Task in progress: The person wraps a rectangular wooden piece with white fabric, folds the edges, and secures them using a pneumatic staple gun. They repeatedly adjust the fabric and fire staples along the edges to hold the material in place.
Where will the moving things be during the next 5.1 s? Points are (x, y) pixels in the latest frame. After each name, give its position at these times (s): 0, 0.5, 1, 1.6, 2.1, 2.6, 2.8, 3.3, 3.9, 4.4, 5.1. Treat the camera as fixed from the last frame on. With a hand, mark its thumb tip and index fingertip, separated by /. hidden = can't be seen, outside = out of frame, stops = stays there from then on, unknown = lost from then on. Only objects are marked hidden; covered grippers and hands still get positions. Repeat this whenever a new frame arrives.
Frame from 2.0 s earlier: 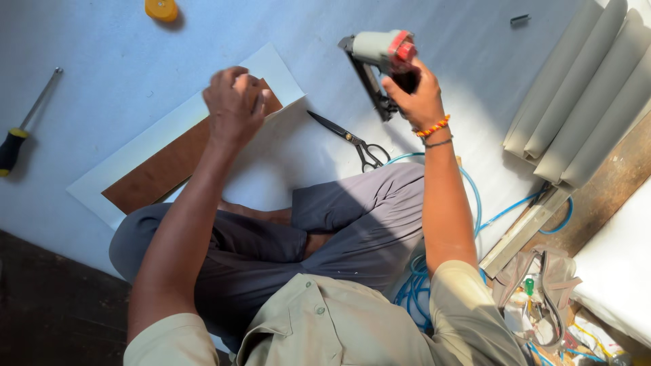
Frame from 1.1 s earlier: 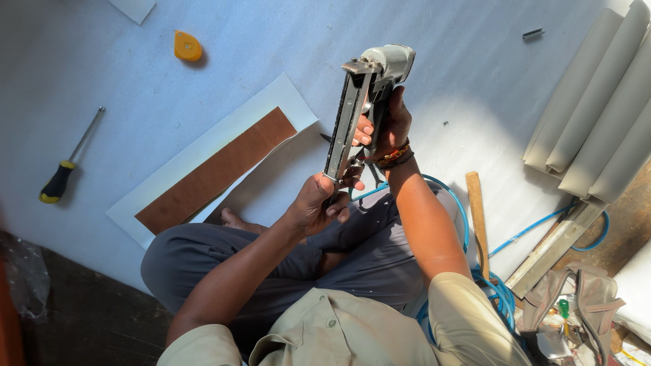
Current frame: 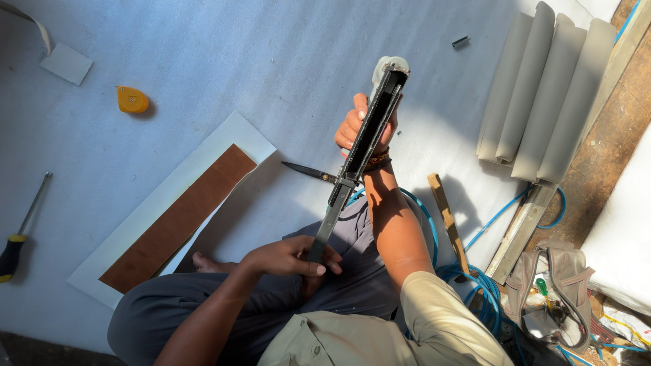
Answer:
grey pneumatic staple gun: (372, 122) (389, 145) (388, 142) (328, 115) (294, 142) (394, 90) (381, 89) (392, 105) (427, 148) (435, 153) (416, 160)
left hand: (324, 270)/(339, 257) (311, 260)/(313, 253) (314, 264)/(315, 255) (250, 158)/(288, 154) (250, 153)/(277, 153) (269, 164)/(278, 149) (281, 186)/(284, 167) (288, 211)/(286, 213) (296, 216)/(301, 209) (295, 213)/(304, 205) (311, 204)/(317, 208)
right hand: (393, 117)/(367, 118) (400, 136)/(380, 137) (397, 131)/(378, 134) (374, 96)/(336, 115) (328, 154)/(307, 143) (438, 94)/(397, 101) (421, 90)/(388, 96) (440, 105)/(386, 115) (442, 135)/(423, 127) (441, 144)/(426, 134) (422, 150)/(401, 145)

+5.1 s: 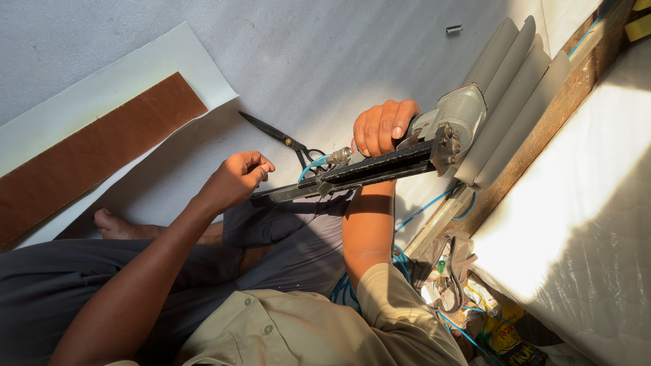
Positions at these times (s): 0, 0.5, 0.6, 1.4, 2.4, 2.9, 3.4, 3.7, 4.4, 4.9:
grey pneumatic staple gun: (412, 155) (395, 162) (393, 161) (402, 169) (409, 171) (399, 121) (320, 73) (273, 80) (253, 58) (251, 60)
short pieces of staples: hidden hidden hidden hidden hidden hidden hidden (267, 183) (256, 169) (270, 153)
left hand: (266, 168)/(271, 173) (288, 176)/(275, 191) (290, 177)/(277, 193) (290, 172)/(273, 189) (300, 178)/(285, 206) (298, 182)/(286, 190) (279, 186)/(301, 176) (265, 196)/(289, 160) (243, 186)/(269, 148) (239, 187)/(258, 141)
right hand: (421, 145)/(401, 134) (399, 157)/(378, 144) (400, 159)/(378, 146) (394, 165)/(372, 154) (398, 161)/(379, 156) (406, 114)/(389, 105) (374, 51)/(336, 70) (325, 47)/(288, 64) (282, 135)/(284, 133) (253, 176)/(255, 171)

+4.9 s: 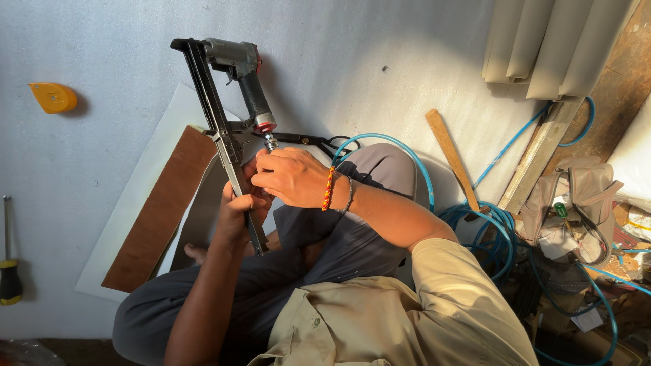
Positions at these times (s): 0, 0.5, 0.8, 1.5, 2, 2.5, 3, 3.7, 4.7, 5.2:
grey pneumatic staple gun: (224, 91) (229, 94) (260, 95) (267, 96) (267, 95) (270, 93) (336, 74) (297, 115) (259, 101) (259, 102)
short pieces of staples: (270, 165) (274, 146) (259, 111) hidden hidden hidden hidden hidden (314, 82) (257, 90)
left hand: (259, 202)/(265, 155) (271, 200)/(279, 160) (302, 194)/(300, 180) (311, 186)/(307, 176) (311, 186)/(305, 177) (317, 183)/(312, 176) (285, 183)/(283, 183) (293, 201)/(289, 187) (297, 195)/(289, 183) (300, 192)/(293, 178)
right hand: (265, 190)/(263, 186) (278, 147)/(274, 143) (268, 112)/(262, 106) (253, 88)/(247, 77) (261, 98)/(253, 80) (264, 64)/(263, 46) (378, 91)/(362, 96) (344, 101)/(334, 95) (298, 83)/(290, 80) (257, 89)/(255, 82)

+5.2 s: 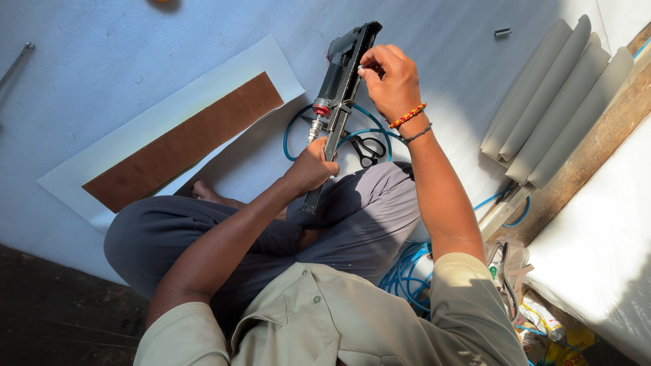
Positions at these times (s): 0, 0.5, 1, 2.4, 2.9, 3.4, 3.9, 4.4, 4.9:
grey pneumatic staple gun: (342, 81) (340, 79) (340, 76) (332, 63) (349, 79) (342, 76) (340, 75) stops
long strip of staples: hidden hidden hidden hidden (406, 88) (353, 76) (356, 108) (358, 137) (366, 115)
left hand: (338, 170)/(335, 156) (339, 169)/(337, 152) (339, 163)/(334, 152) (314, 146)/(305, 143) (341, 171)/(337, 164) (344, 166)/(339, 160) (343, 154)/(334, 153) (331, 122)/(345, 132) (335, 129)/(341, 139)
right hand: (361, 69)/(364, 63) (352, 77)/(357, 71) (386, 72)/(386, 65) (483, 46)/(489, 51) (414, 97)/(417, 89) (349, 86)/(357, 73) (359, 86)/(356, 82) (365, 138)/(364, 130) (341, 158)/(343, 144)

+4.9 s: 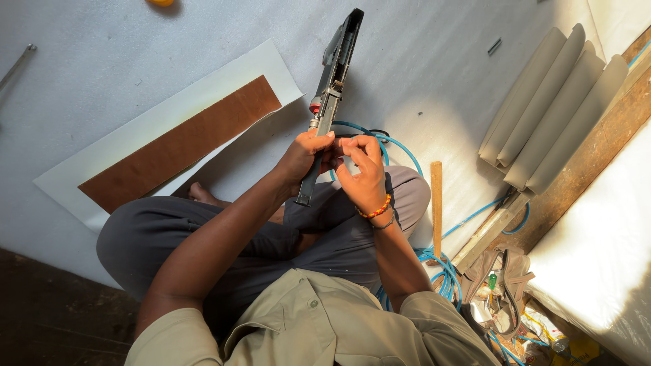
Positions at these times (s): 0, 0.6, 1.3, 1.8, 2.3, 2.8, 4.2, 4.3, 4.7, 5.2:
grey pneumatic staple gun: (334, 76) (333, 72) (325, 64) (323, 65) (322, 64) (326, 59) (350, 64) (353, 63) (371, 57) (360, 52)
long strip of staples: (364, 118) (374, 90) (353, 73) hidden hidden hidden hidden hidden hidden hidden
left hand: (333, 132)/(339, 142) (344, 145)/(340, 152) (344, 147)/(341, 155) (344, 147)/(340, 156) (344, 147)/(339, 157) (342, 146)/(337, 155) (316, 122)/(309, 124) (321, 127)/(317, 130) (298, 122)/(299, 110) (224, 99)/(259, 77)
right hand: (339, 162)/(341, 147) (372, 87)/(375, 74) (356, 77)/(355, 69) (358, 79)/(354, 73) (367, 84)/(352, 79) (367, 90)/(351, 80) (328, 82)/(317, 83) (332, 75)/(316, 80) (357, 67)/(339, 65) (338, 74)/(333, 62)

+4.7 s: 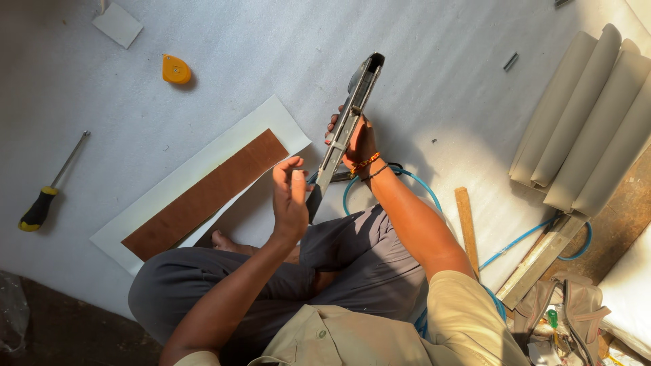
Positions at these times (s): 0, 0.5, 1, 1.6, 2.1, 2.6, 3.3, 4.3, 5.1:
grey pneumatic staple gun: (353, 110) (314, 126) (371, 82) (390, 79) (361, 87) (352, 116) stops
left hand: (298, 173)/(300, 160) (223, 165)/(256, 139) (192, 132)/(210, 125) (246, 140)/(231, 129) (255, 151)/(236, 139) (230, 170)/(258, 141) (257, 158)/(262, 148) (241, 179)/(262, 163) (257, 167)/(260, 155)
right hand: (358, 108)/(341, 108) (333, 123)/(329, 111) (395, 85)/(404, 85) (412, 73)/(427, 59) (381, 71)/(396, 57) (290, 169)/(290, 180) (282, 175)/(287, 188) (266, 152)/(269, 157) (379, 73)/(391, 66)

